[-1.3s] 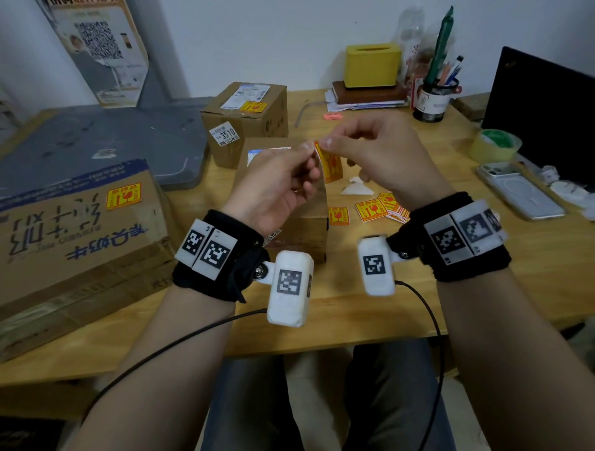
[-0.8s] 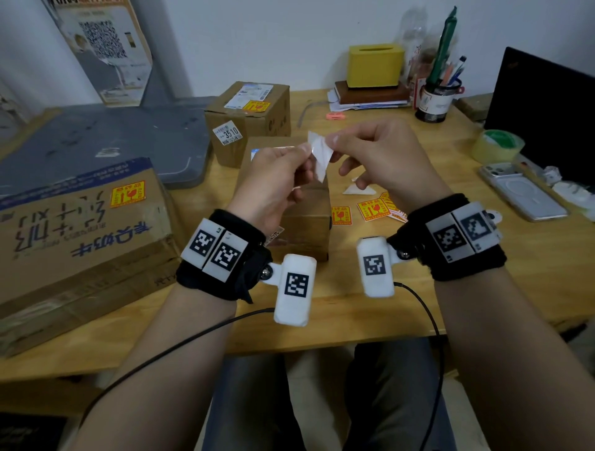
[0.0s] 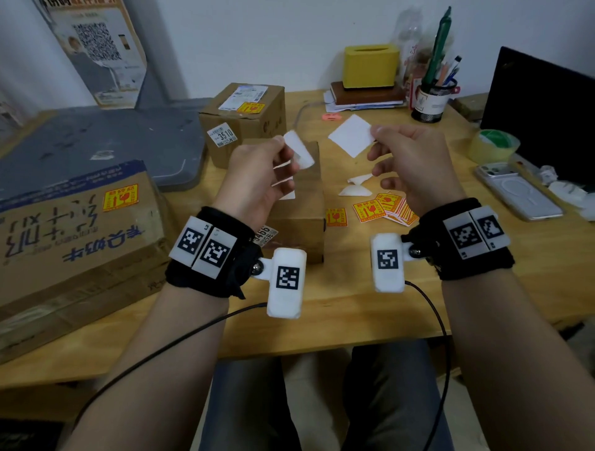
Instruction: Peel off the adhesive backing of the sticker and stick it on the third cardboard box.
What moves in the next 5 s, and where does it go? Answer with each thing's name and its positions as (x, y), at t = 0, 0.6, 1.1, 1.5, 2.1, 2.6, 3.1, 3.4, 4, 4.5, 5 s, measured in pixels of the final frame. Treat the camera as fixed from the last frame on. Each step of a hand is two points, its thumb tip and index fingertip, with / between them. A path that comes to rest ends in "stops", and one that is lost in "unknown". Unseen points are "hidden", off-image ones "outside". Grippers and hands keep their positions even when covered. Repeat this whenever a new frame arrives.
yellow and red fragile sticker: (352, 136) (391, 144) (346, 129) (302, 141) (299, 172) (300, 186) stops
white sticker backing paper: (298, 149) (386, 229) stops
left hand: (281, 140)/(288, 149) (369, 146)/(375, 135) (342, 149)/(337, 147) (292, 135)/(298, 142) (265, 151)/(271, 144) (265, 157)/(277, 150) (275, 163)/(285, 161) (278, 162)/(286, 162) (278, 166)/(289, 169) (272, 166)/(273, 158) (270, 168)/(268, 161)
right hand: (372, 129)/(367, 136) (404, 125)/(417, 139) (336, 130)/(338, 152) (319, 137)/(320, 143) (310, 163)/(316, 174) (311, 178)/(318, 183) (308, 178)/(320, 185) (307, 178)/(326, 189) (299, 183)/(319, 190) (294, 179)/(286, 173) (300, 167)/(281, 176)

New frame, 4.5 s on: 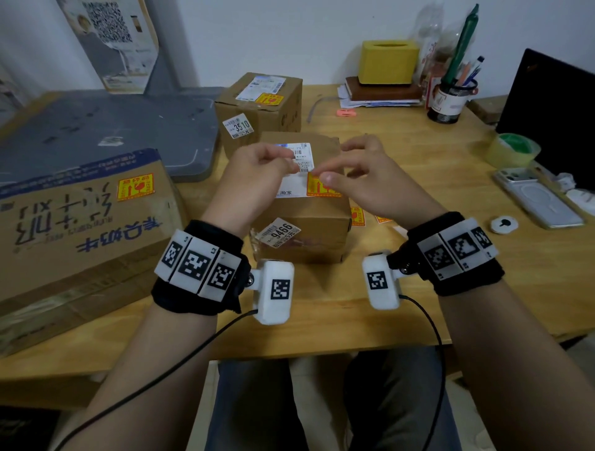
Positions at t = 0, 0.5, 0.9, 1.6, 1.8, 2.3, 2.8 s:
right hand: (320, 176)/(312, 169) (326, 164)/(303, 172) (327, 174)/(305, 193) (344, 160)/(321, 174) (345, 160)/(322, 172) (347, 157)/(324, 169) (344, 170)/(347, 200)

